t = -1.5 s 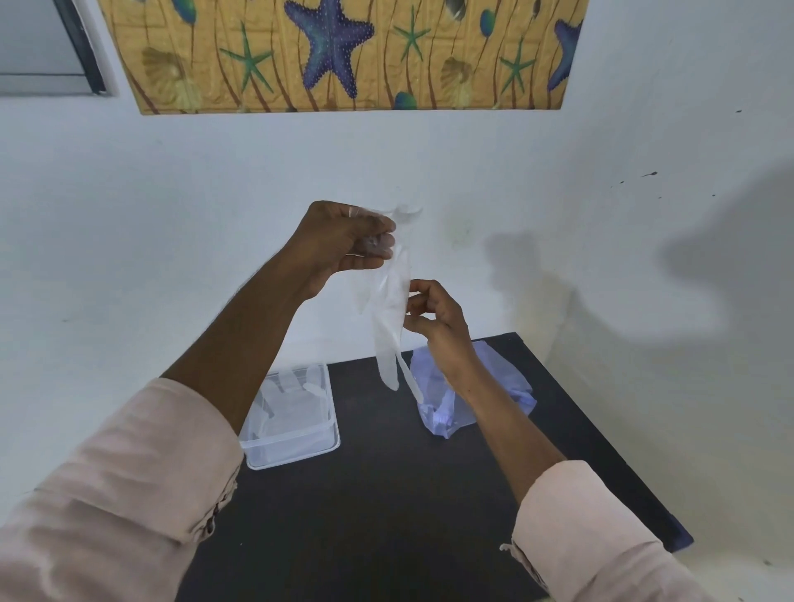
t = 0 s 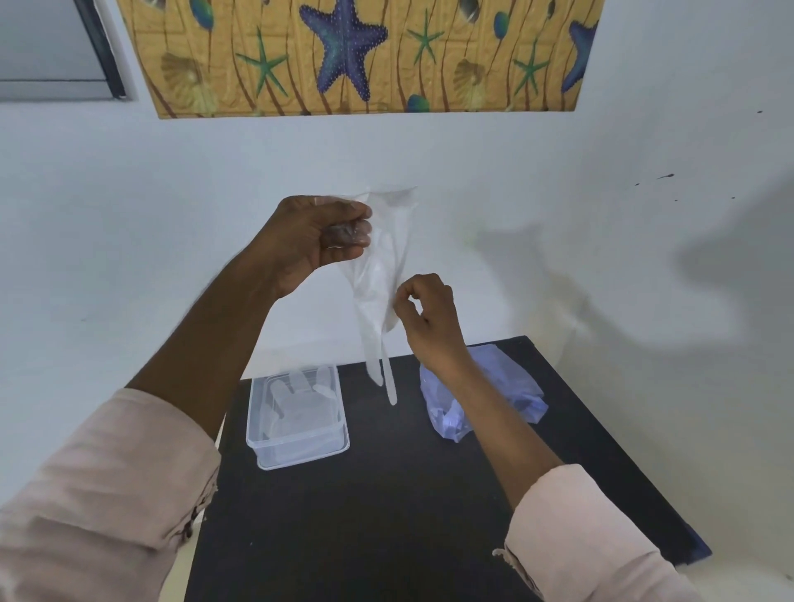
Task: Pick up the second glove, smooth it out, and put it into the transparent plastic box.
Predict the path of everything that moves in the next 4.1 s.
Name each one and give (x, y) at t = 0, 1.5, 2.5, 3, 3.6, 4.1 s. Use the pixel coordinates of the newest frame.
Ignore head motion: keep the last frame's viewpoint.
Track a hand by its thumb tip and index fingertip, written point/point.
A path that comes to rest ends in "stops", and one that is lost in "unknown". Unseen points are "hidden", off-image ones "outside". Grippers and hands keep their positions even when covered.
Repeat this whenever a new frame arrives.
clear disposable plastic glove: (378, 279) (381, 350) (326, 328) (282, 316) (288, 344) (296, 388)
left hand: (359, 209)/(369, 217) (361, 275)/(365, 282) (295, 294)/(299, 297) (262, 294)/(259, 297) (275, 383)/(279, 384) (283, 422)/(282, 429)
right hand: (405, 303)/(399, 307) (401, 269)/(397, 270) (352, 289)/(346, 287) (306, 291)/(299, 291) (309, 362)/(312, 369) (319, 410)/(318, 411)

